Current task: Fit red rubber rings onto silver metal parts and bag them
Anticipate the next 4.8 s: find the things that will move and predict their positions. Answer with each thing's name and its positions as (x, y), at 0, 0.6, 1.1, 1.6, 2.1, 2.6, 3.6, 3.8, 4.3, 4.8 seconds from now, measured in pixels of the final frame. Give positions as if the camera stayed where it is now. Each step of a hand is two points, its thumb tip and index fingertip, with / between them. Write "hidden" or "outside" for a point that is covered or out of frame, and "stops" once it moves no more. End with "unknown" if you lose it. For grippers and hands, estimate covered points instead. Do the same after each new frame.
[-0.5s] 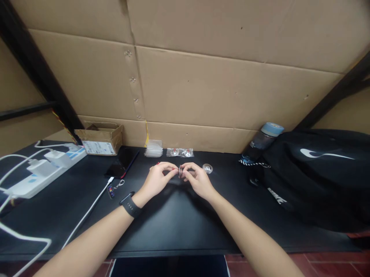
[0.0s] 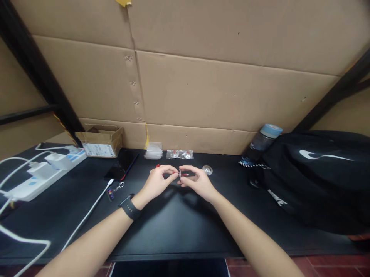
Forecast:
silver metal disc: (179, 175) (187, 173) (200, 163) (204, 182) (201, 185) (193, 180) (186, 176) (188, 172) (186, 179) (186, 177)
silver metal disc: (182, 175) (190, 173) (203, 164) (206, 182) (203, 186) (195, 180) hidden hidden hidden hidden
red rubber ring: (176, 173) (183, 173) (195, 162) hidden hidden hidden hidden hidden hidden hidden
small clear plastic bag: hidden hidden (174, 157) (193, 184) (189, 178) (188, 178) (185, 182) (186, 173) (186, 179) (185, 177)
left hand: (178, 174)/(179, 175) (152, 163)/(154, 163) (169, 169)/(173, 166) (186, 193)/(190, 194) (186, 197)/(196, 191) (186, 198)/(195, 193) (180, 179)/(181, 180) (179, 178)/(178, 180) (181, 178)/(183, 177) (177, 178)/(179, 168)
right hand: (181, 180)/(179, 169) (185, 180)/(185, 167) (198, 169)/(199, 157) (204, 192)/(199, 180) (202, 196)/(199, 183) (196, 185)/(192, 174) (192, 183)/(192, 179) (194, 178)/(195, 179) (190, 185)/(186, 178) (190, 181)/(189, 168)

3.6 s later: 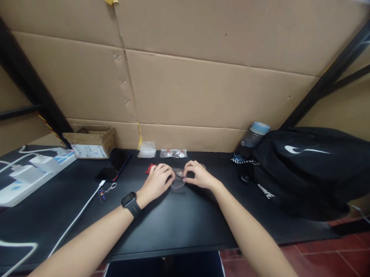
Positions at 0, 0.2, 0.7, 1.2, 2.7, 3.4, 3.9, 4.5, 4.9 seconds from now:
silver metal disc: (179, 174) (181, 170) (179, 177) (179, 174) (191, 154) stops
small clear plastic bag: (178, 179) (179, 170) (179, 177) (178, 175) (191, 153) stops
silver metal disc: (201, 167) (201, 167) (201, 167) (201, 167) (200, 167) (192, 166) (170, 171) stops
left hand: (174, 177)/(174, 178) (172, 176)/(172, 178) (174, 176)/(176, 175) (171, 176)/(173, 166) (152, 173)/(154, 173) (162, 167)/(162, 169) (169, 169)/(171, 170) (170, 170)/(171, 172) (170, 170)/(173, 166)
right hand: (185, 181)/(185, 177) (187, 175)/(188, 177) (183, 183)/(180, 176) (183, 178)/(182, 166) (200, 173)/(196, 165) (188, 172)/(187, 162) (170, 178)/(174, 165) (173, 172)/(172, 173) (175, 173)/(174, 176)

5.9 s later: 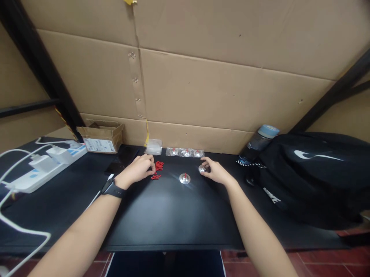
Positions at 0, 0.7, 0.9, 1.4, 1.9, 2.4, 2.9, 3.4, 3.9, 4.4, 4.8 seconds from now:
silver metal disc: (203, 168) (190, 162) (179, 168) stops
left hand: (155, 170)/(155, 172) (174, 168)/(175, 164) (176, 169)/(174, 159) (176, 169)/(176, 167) stops
right hand: (203, 174)/(200, 161) (191, 170)/(190, 159) (180, 176)/(181, 163) (178, 178)/(180, 166) (179, 176)/(182, 165) (178, 177)/(181, 169) (179, 175)/(182, 170) (179, 175)/(183, 168) (180, 177)/(181, 171) (181, 173)/(180, 170) (180, 175)/(179, 166)

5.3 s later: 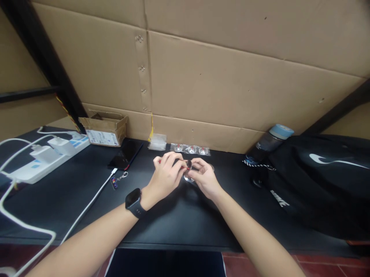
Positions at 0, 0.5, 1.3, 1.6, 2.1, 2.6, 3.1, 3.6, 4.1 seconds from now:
left hand: (183, 168)/(184, 168) (183, 167)/(183, 168) (184, 168)/(184, 167) (183, 168)/(184, 170) (182, 166)/(183, 167) (183, 166)/(184, 166) (184, 168)/(185, 168) (188, 179)/(191, 164) (189, 180)/(187, 163)
right hand: (188, 174)/(192, 164) (186, 180)/(191, 163) (186, 179)/(190, 163) (184, 180)/(189, 166) (187, 172)/(187, 167) (188, 171)/(187, 169) (189, 171)/(188, 172) stops

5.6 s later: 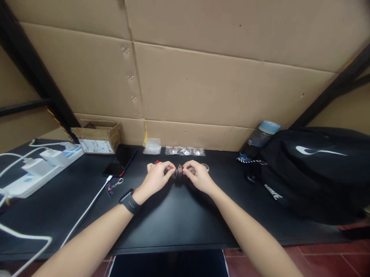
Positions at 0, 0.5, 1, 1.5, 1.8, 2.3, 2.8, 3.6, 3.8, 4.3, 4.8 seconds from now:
silver metal disc: (181, 170) (180, 170) (187, 168) (191, 166) (198, 159) (202, 175) (195, 175) hidden hidden hidden hidden
red rubber ring: hidden hidden (190, 169) (194, 167) (202, 161) (204, 176) (197, 176) hidden hidden hidden hidden
silver metal disc: (177, 171) (178, 170) (185, 168) (190, 166) (198, 160) (200, 176) (193, 175) (188, 173) (185, 172) (184, 170) (183, 173)
red rubber ring: (175, 171) (175, 170) (180, 167) (184, 165) (192, 159) hidden hidden hidden hidden hidden hidden
small clear plastic bag: hidden hidden hidden (156, 146) (188, 172) (190, 174) (186, 170) (186, 181) (187, 180) (184, 172) (183, 173)
left hand: (175, 169)/(176, 170) (176, 168)/(177, 169) (156, 159)/(158, 160) (153, 155)/(155, 152) (176, 175)/(179, 174) (184, 191)/(190, 188) (182, 192)/(192, 183) (178, 190)/(186, 177) (178, 181)/(184, 175) (177, 175)/(177, 177) (177, 173)/(182, 169)
right hand: (184, 170)/(184, 171) (181, 170)/(179, 163) (183, 176)/(184, 162) (187, 174)/(188, 160) (194, 168)/(195, 155) (197, 186)/(194, 175) (192, 184)/(191, 171) (188, 174)/(185, 167) (194, 175)/(188, 172) (190, 175)/(190, 175) (186, 176)/(184, 170)

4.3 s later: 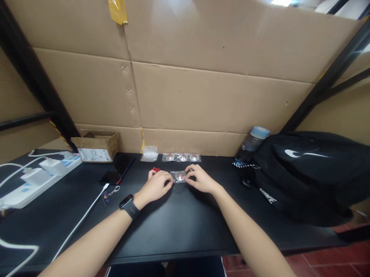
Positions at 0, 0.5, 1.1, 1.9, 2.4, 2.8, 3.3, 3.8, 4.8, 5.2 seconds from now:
silver metal disc: (180, 176) (178, 179) (179, 176) (211, 162) (209, 161) (205, 159) stops
small clear plastic bag: (179, 178) (178, 179) (178, 176) (209, 162) (208, 161) (205, 159) stops
silver metal disc: (200, 174) (200, 174) (200, 174) (200, 174) (200, 174) (200, 172) (200, 172) (180, 174) (175, 175) (174, 173)
red rubber ring: hidden hidden hidden hidden hidden (154, 183) (159, 182) (166, 174) (171, 175) (173, 174)
left hand: (173, 182)/(173, 183) (173, 180)/(178, 175) (174, 176)/(174, 178) (169, 175)/(171, 175) (151, 166)/(154, 165) (153, 185)/(153, 182) (159, 181)/(158, 182) (167, 176)/(166, 174) (170, 175)/(170, 171) (170, 174)/(169, 171)
right hand: (186, 181)/(186, 181) (182, 182)/(180, 177) (182, 179)/(179, 166) (216, 163)/(215, 157) (209, 164)/(207, 161) (198, 175)/(196, 168) (200, 177)/(196, 169) (180, 180)/(178, 167) (173, 184)/(176, 169) (175, 177)/(175, 176)

